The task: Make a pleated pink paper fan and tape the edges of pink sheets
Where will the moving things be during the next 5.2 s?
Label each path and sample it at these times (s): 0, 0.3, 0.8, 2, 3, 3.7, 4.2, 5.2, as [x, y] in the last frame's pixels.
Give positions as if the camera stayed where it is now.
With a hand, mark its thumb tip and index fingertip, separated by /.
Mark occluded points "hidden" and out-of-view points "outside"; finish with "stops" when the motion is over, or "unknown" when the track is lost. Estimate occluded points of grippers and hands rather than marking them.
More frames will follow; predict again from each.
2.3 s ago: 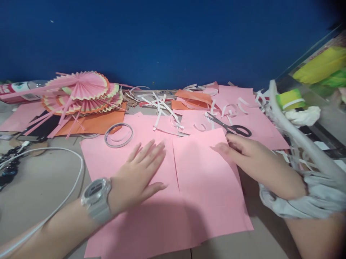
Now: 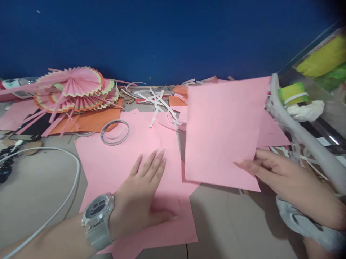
flat pink paper half-sheet: [225, 132] [210, 120] [194, 121] stops
pink paper half-sheet with creased edge: [133, 186] [133, 186] [133, 186] [160, 199] [149, 197] [181, 207] [189, 202] [163, 208]
left hand: [177, 219]/[168, 161] [164, 187]/[168, 162] [168, 199]/[161, 148] [153, 166]/[149, 173] [141, 155]/[136, 159] [161, 187]/[158, 150] [164, 192]/[164, 148] [161, 172]/[158, 161]
right hand: [234, 159]/[245, 168] [247, 143]/[243, 121] [179, 164]/[177, 147] [172, 188]/[172, 145] [179, 172]/[183, 172] [192, 182]/[179, 175] [197, 151]/[187, 148] [181, 187]/[179, 179]

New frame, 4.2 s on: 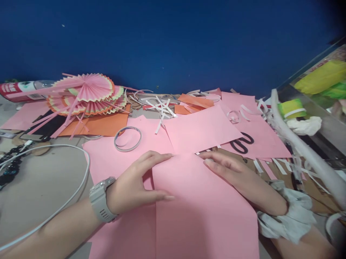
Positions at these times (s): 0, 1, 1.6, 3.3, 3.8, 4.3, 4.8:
pink paper half-sheet with creased edge: [201, 210] [174, 215] [175, 220] [176, 208] [179, 211] [172, 217] [168, 216]
left hand: [172, 199]/[173, 156] [170, 179]/[166, 167] [164, 170]/[159, 177] [166, 166]/[155, 176] [166, 166]/[155, 176] [168, 171]/[159, 181] [170, 175]/[157, 185]
right hand: [205, 160]/[194, 157] [190, 195]/[187, 187] [183, 195]/[183, 190] unknown

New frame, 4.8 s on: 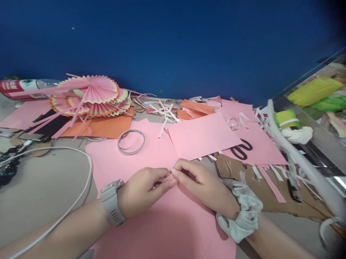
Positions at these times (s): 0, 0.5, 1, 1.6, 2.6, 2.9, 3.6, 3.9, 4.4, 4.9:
pink paper half-sheet with creased edge: [176, 222] [176, 222] [172, 224] [173, 225] [172, 227] [171, 224] [180, 212] [181, 208] [177, 202] [171, 201]
left hand: [176, 180]/[162, 190] [175, 174]/[159, 185] [175, 178]/[158, 188] [175, 180]/[157, 191] [174, 176]/[159, 188] [174, 176]/[157, 188] [167, 165]/[156, 179] [161, 159]/[152, 173] [155, 152]/[153, 163] [158, 155]/[152, 169]
right hand: [175, 170]/[178, 181] [177, 164]/[183, 175] [177, 167]/[183, 178] [177, 168]/[183, 180] [178, 168]/[191, 180] [176, 169]/[184, 180] [184, 169]/[177, 156] [190, 166]/[182, 144] [200, 158]/[186, 145] [199, 156]/[191, 149]

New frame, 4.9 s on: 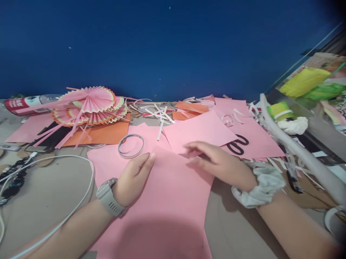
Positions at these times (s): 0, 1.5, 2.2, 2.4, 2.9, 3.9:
pink paper half-sheet with creased edge: [169, 200] [195, 215] [184, 215] [182, 207] [183, 199] [189, 205]
left hand: [154, 156]/[150, 170] [161, 166]/[162, 160] [161, 166]/[161, 173] [159, 164]/[159, 171] [157, 161]/[156, 168] [159, 166]/[164, 168]
right hand: [193, 154]/[186, 148] [191, 166]/[196, 176] [188, 166]/[188, 174] [193, 162]/[195, 169] [204, 154]/[208, 160] [192, 162]/[189, 168]

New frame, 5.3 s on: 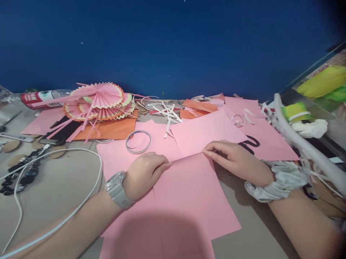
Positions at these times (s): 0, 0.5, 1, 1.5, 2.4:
pink paper half-sheet with creased edge: [194, 198] [192, 196] [194, 198] [188, 182] [204, 188]
left hand: [169, 163]/[167, 171] [166, 161]/[166, 170] [169, 163]/[169, 171] [152, 147]/[157, 154] [173, 172]/[160, 177]
right hand: [206, 151]/[204, 156] [205, 155]/[200, 155] [201, 158]/[195, 152] [204, 149]/[202, 154] [217, 168]/[193, 176]

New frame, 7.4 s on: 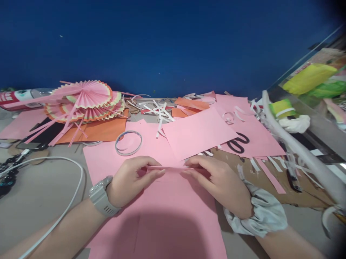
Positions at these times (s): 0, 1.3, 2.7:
pink paper half-sheet with creased edge: [178, 212] [169, 211] [195, 211]
left hand: [162, 170]/[161, 173] [162, 165]/[160, 167] [152, 155]/[155, 154]
right hand: [186, 169]/[186, 168] [180, 172]/[186, 181] [197, 170]/[189, 174]

